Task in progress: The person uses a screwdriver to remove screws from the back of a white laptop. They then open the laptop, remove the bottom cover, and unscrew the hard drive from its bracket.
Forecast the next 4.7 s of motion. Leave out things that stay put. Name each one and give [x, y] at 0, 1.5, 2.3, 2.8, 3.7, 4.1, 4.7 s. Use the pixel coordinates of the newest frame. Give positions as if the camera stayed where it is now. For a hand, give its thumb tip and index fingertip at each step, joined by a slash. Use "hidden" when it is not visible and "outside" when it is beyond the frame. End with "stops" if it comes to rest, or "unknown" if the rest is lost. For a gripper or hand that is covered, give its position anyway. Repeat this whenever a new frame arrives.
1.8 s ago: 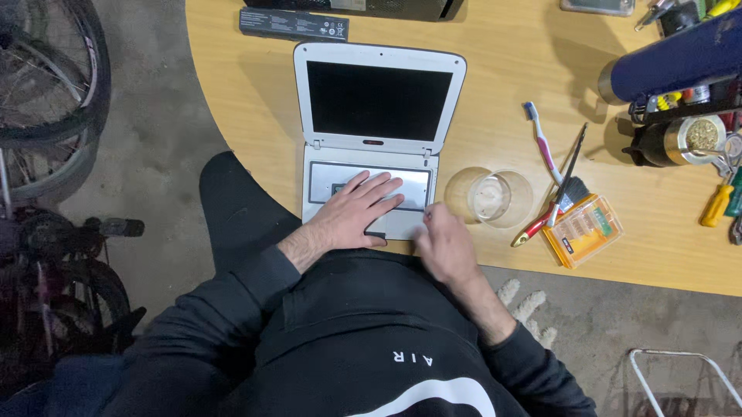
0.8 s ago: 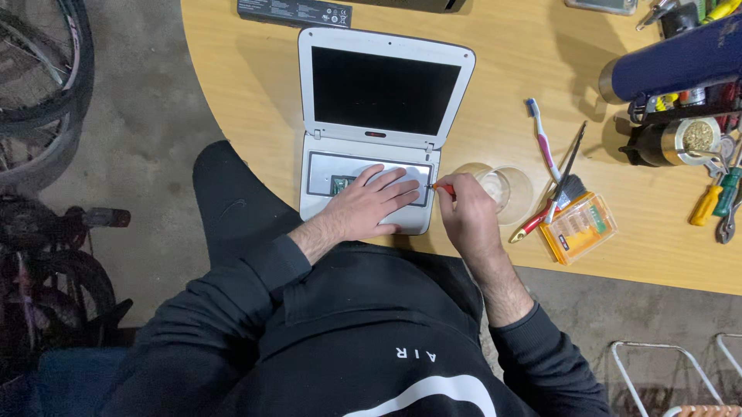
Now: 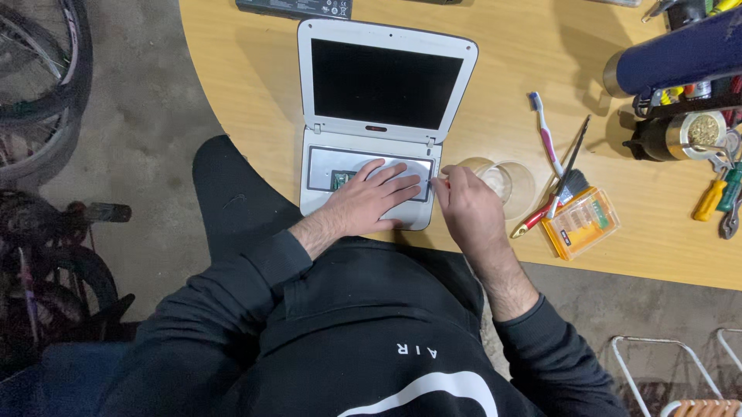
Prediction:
red-orange screwdriver: [445, 182] hidden [434, 186] [440, 208] [445, 239] [447, 241] [459, 209]
right hand: [437, 182]/[444, 176] [431, 180]/[438, 181] [433, 198]/[436, 176] [439, 217]/[439, 206] [437, 240]/[439, 231] [441, 240]/[439, 231] [441, 206]/[451, 201]

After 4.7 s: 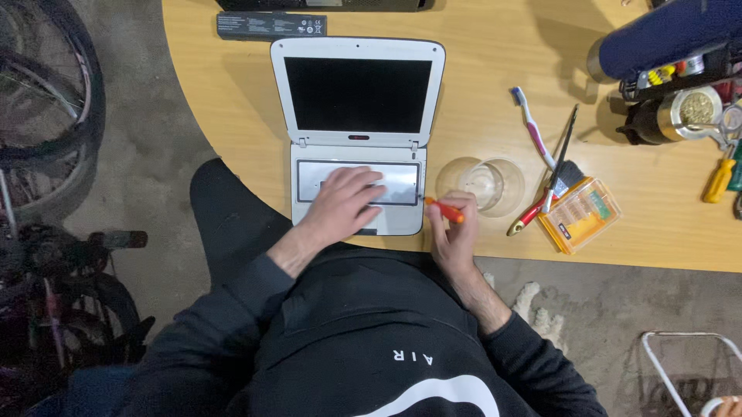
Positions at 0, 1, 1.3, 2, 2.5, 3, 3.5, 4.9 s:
red-orange screwdriver: [443, 208] [426, 198] [427, 204] [440, 225] [446, 223] [448, 234] [430, 230] [421, 223]
silver metal cover plate with cutout: [358, 182] [358, 182] [358, 182] [358, 182] [356, 184] [358, 194] [345, 209] [222, 97]
left hand: [376, 205]/[383, 188] [400, 212]/[406, 185] [401, 212]/[406, 185] [399, 212]/[407, 186] [399, 210]/[407, 183] [403, 218]/[406, 180] [316, 239]/[307, 187] [236, 120]/[243, 107]
right hand: [425, 207]/[434, 201] [418, 191]/[419, 189] [419, 203]/[420, 195] [425, 219]/[431, 218] [434, 218]/[441, 216] [436, 221]/[438, 209] [414, 218]/[408, 211] [403, 209]/[400, 211]

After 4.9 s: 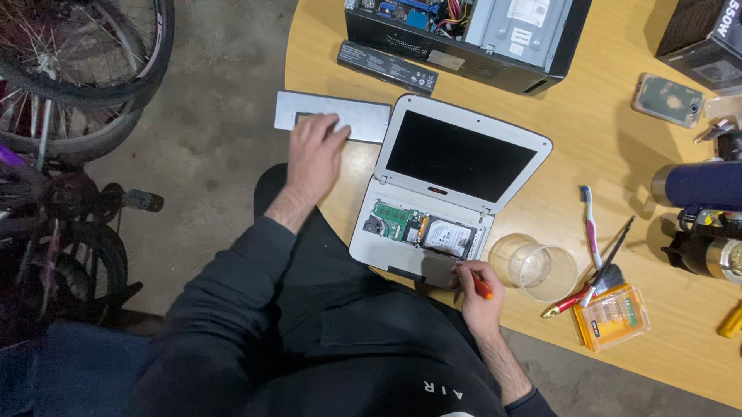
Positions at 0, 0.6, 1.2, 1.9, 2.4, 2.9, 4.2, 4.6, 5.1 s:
red-orange screwdriver: [478, 285] [478, 280] [485, 286] [475, 262] [453, 227] [438, 217] hidden hidden [438, 221]
silver metal cover plate with cutout: [333, 117] [344, 86] stops
left hand: [338, 140]/[349, 131] [372, 141]/[372, 116] [371, 215]/[354, 212] [422, 258]/[426, 231] [422, 263]/[429, 234] [414, 259]/[432, 230] [406, 265]/[429, 232] [408, 263]/[429, 231] [417, 262]/[430, 231]
right hand: [464, 266]/[459, 267] [459, 267]/[459, 265] [481, 274]/[469, 271] [460, 259]/[470, 253] [444, 226]/[448, 219] [444, 212]/[456, 221] [434, 214]/[437, 218] [433, 219]/[438, 220] [435, 219]/[443, 224]

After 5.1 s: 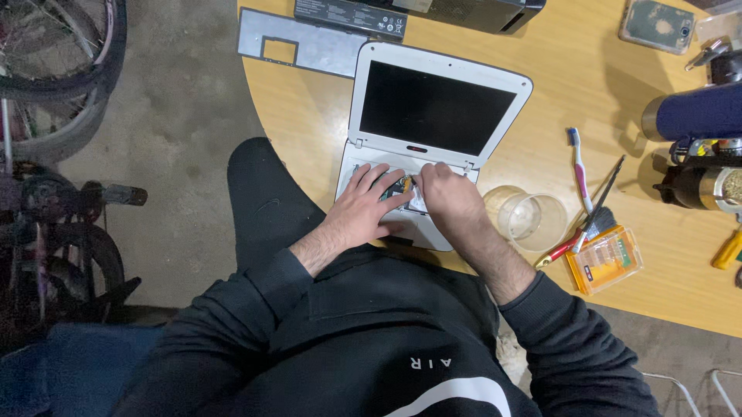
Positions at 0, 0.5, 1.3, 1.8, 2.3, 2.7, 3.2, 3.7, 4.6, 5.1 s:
red-orange screwdriver: [419, 182] [427, 188] [428, 193] [429, 195] [436, 215] [429, 219] [427, 221] [427, 225] [475, 249] [558, 248]
left hand: [401, 227]/[411, 194] [399, 227]/[412, 194] [404, 226]/[413, 194] [404, 226]/[413, 195] [396, 199]/[397, 180] [398, 208]/[399, 203] [394, 209]/[394, 206] [394, 212]/[392, 211] [452, 247]/[445, 244] [403, 237]/[400, 232]
right hand: [415, 180]/[424, 185] [421, 190]/[424, 183] [423, 193]/[423, 186] [422, 193]/[421, 184] [422, 206]/[418, 199] [415, 216]/[410, 211] [415, 219]/[410, 214] [416, 219]/[411, 214] [456, 248]/[458, 245] [530, 240]/[545, 237]

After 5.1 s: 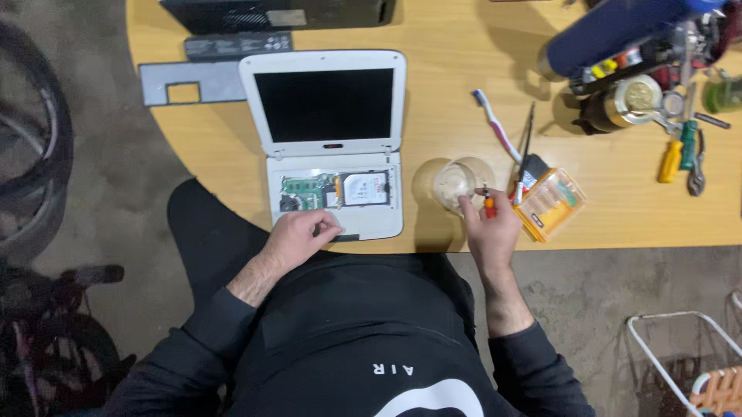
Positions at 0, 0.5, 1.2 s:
red-orange screwdriver: [488, 202] [406, 215] [392, 182]
left hand: [340, 232]/[335, 227] [320, 219]/[314, 219] [323, 225]/[320, 213]
right hand: [462, 202]/[475, 195] [394, 221]/[403, 203] [389, 186]/[389, 173]

